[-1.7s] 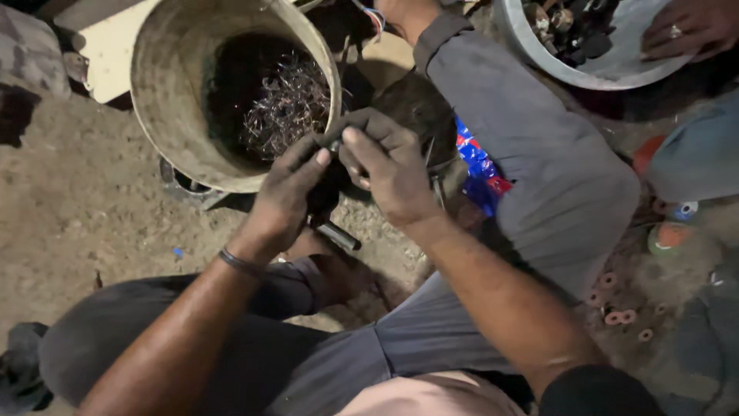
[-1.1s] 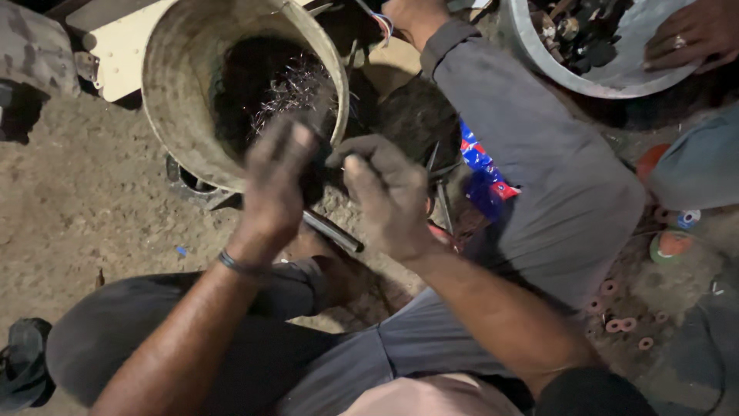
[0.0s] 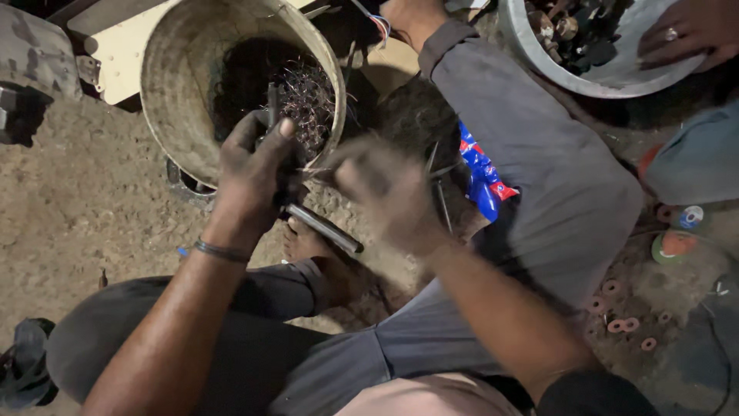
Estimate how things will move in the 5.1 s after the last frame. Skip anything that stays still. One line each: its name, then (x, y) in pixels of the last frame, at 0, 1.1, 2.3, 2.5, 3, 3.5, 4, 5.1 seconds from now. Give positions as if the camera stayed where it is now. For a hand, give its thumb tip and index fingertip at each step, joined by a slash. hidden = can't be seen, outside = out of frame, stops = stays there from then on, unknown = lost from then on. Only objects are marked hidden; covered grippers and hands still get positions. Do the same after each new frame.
dark motor armature with shaft: (283, 156) (315, 156) (326, 154) (330, 147) (300, 124) (285, 139) (329, 167) (344, 174)
left hand: (292, 124)/(290, 131) (299, 134)/(323, 120) (320, 151)/(313, 121) (340, 158)/(315, 119) (303, 132)/(297, 111) (273, 114)/(297, 103) (345, 184)/(332, 158) (349, 181)/(342, 153)
right hand: (342, 162)/(333, 162) (385, 154)/(376, 152) (355, 315)/(347, 303) (338, 289)/(339, 275) (337, 184)/(343, 158) (337, 173)/(366, 179) (354, 165)/(374, 171) (381, 125)/(391, 130)

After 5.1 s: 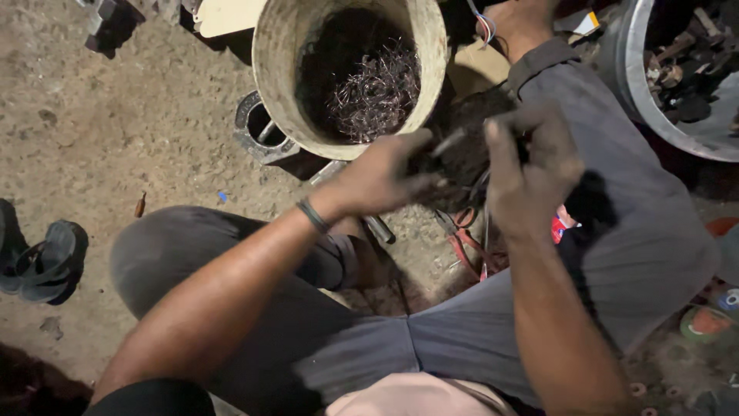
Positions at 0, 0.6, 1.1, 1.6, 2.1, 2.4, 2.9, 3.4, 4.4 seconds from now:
dark motor armature with shaft: (427, 162) (401, 118) (379, 104) (391, 127) (364, 100) (380, 111) (373, 131) (371, 108) (394, 165)
thin copper wire strand: hidden (452, 127) hidden hidden hidden hidden (408, 157) (407, 141) (450, 128)
left hand: (431, 170)/(431, 142) (433, 149)/(408, 89) (406, 112)/(381, 70) (396, 131)/(403, 96) (384, 106)/(373, 82) (403, 123)/(396, 95) (373, 118)/(383, 92) (364, 97)/(381, 75) (411, 178)/(412, 141)
right hand: (491, 123)/(499, 131) (481, 130)/(510, 153) (488, 113)/(502, 135) (498, 121)/(504, 104) (392, 172)/(401, 141) (417, 151)/(406, 142) (420, 153)/(411, 143) (420, 146)/(416, 134) (504, 131)/(493, 127)

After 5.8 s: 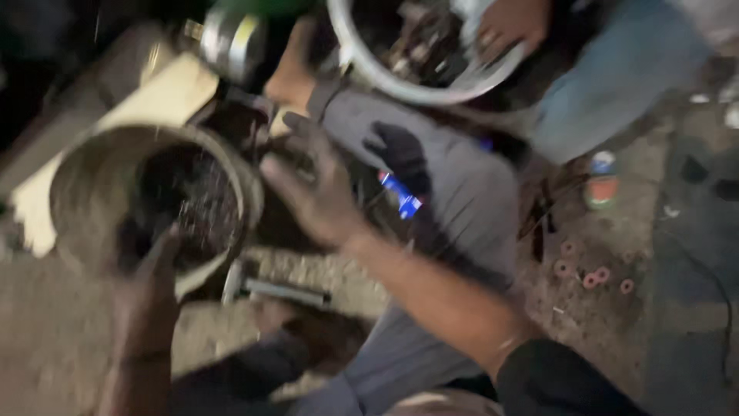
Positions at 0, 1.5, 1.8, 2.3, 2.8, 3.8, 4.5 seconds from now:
dark motor armature with shaft: (141, 237) (253, 205) (250, 202) (258, 202) (253, 211) (276, 236) (292, 226)
left hand: (178, 229)/(161, 205) (235, 244)/(200, 199) (236, 238)/(211, 210) (229, 236)/(213, 208) (223, 230)/(211, 213) (241, 219)/(253, 204) (190, 213)/(174, 203)
right hand: (285, 172)/(283, 151) (267, 226)/(258, 185) (264, 222)/(252, 177) (271, 206)/(270, 183) (265, 211)/(264, 195) (274, 238)/(275, 246) (306, 257)/(290, 232)

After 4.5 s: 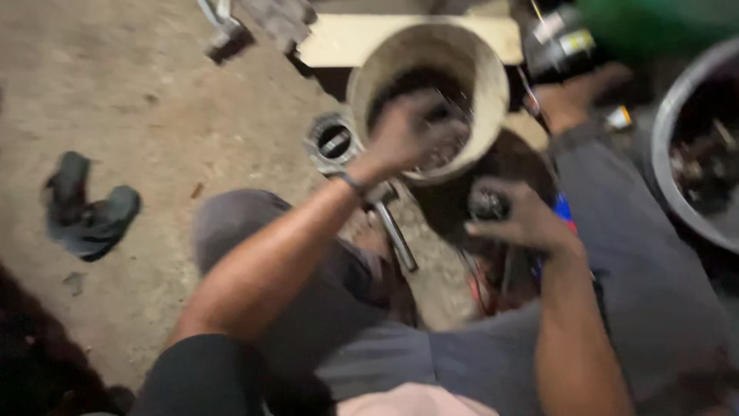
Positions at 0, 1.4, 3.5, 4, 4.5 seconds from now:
dark motor armature with shaft: (487, 206) (632, 221) (424, 106) (422, 112) (473, 134)
orange-handled scissors: hidden (513, 253) hidden (587, 205) (623, 221)
left hand: (462, 133)/(453, 116) (478, 216)/(482, 206) (429, 63)/(430, 62) (432, 121)/(427, 82) (478, 157)/(479, 110)
right hand: (476, 235)/(479, 207) (608, 211)/(617, 202) (486, 229)/(489, 231) (614, 205)/(612, 196) (584, 195)/(581, 172)

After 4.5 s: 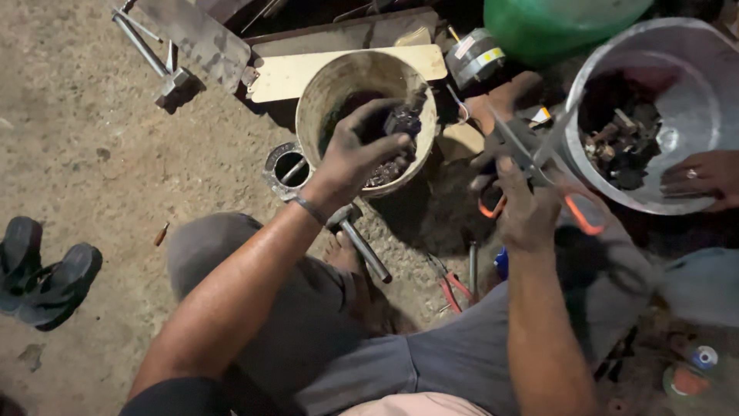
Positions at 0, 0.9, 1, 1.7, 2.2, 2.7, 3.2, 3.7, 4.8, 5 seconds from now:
dark motor armature with shaft: (401, 125) (418, 144) (419, 144) (417, 155) (419, 159) (424, 155) (422, 154) (432, 153) (355, 152) (348, 157)
orange-handled scissors: (533, 171) (488, 190) (489, 192) (485, 194) (471, 200) (488, 189) (505, 190) (481, 180) (525, 203) (507, 175)
left hand: (409, 142)/(403, 103) (431, 164)/(428, 122) (431, 167)/(429, 127) (432, 174)/(432, 139) (427, 174)/(429, 141) (430, 174)/(432, 135) (429, 179)/(422, 133) (424, 175)/(420, 132) (364, 159)/(362, 132) (361, 159)/(357, 136)
right hand: (502, 158)/(496, 141) (456, 178)/(452, 161) (457, 178)/(453, 162) (455, 185)/(451, 173) (455, 187)/(441, 171) (460, 174)/(458, 164) (497, 178)/(487, 160) (434, 173)/(445, 169) (535, 159)/(495, 171) (488, 148)/(469, 141)

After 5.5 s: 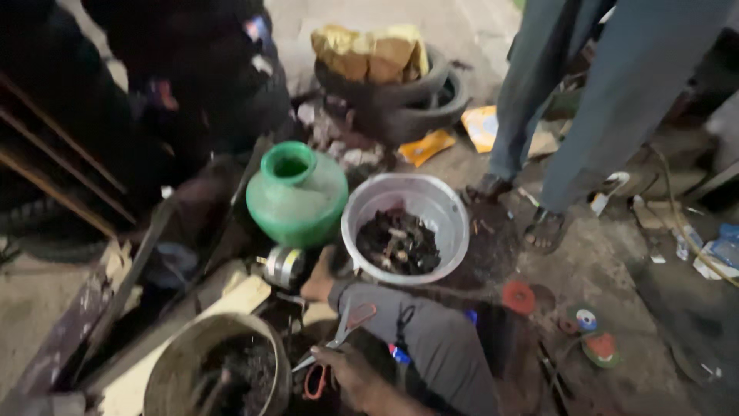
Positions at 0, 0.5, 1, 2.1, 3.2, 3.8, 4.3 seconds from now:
dark motor armature with shaft: (225, 387) (262, 355) (273, 350) (276, 358) (277, 352) (296, 365) hidden
orange-handled scissors: (337, 342) (327, 340) (320, 349) (312, 367) (317, 374) (311, 389) (374, 303)
left hand: (216, 357)/(223, 345) (236, 347)/(262, 332) (290, 365)/(281, 332) (286, 369)/(274, 338) (287, 371)/(279, 332) (293, 369)/(288, 354) (276, 364)/(270, 347)
right hand: (314, 346)/(308, 357) (297, 355)/(294, 346) (295, 355)/(294, 352) (296, 365)/(285, 362) (289, 365)/(280, 358) (285, 375)/(285, 369) (343, 309)/(349, 315)

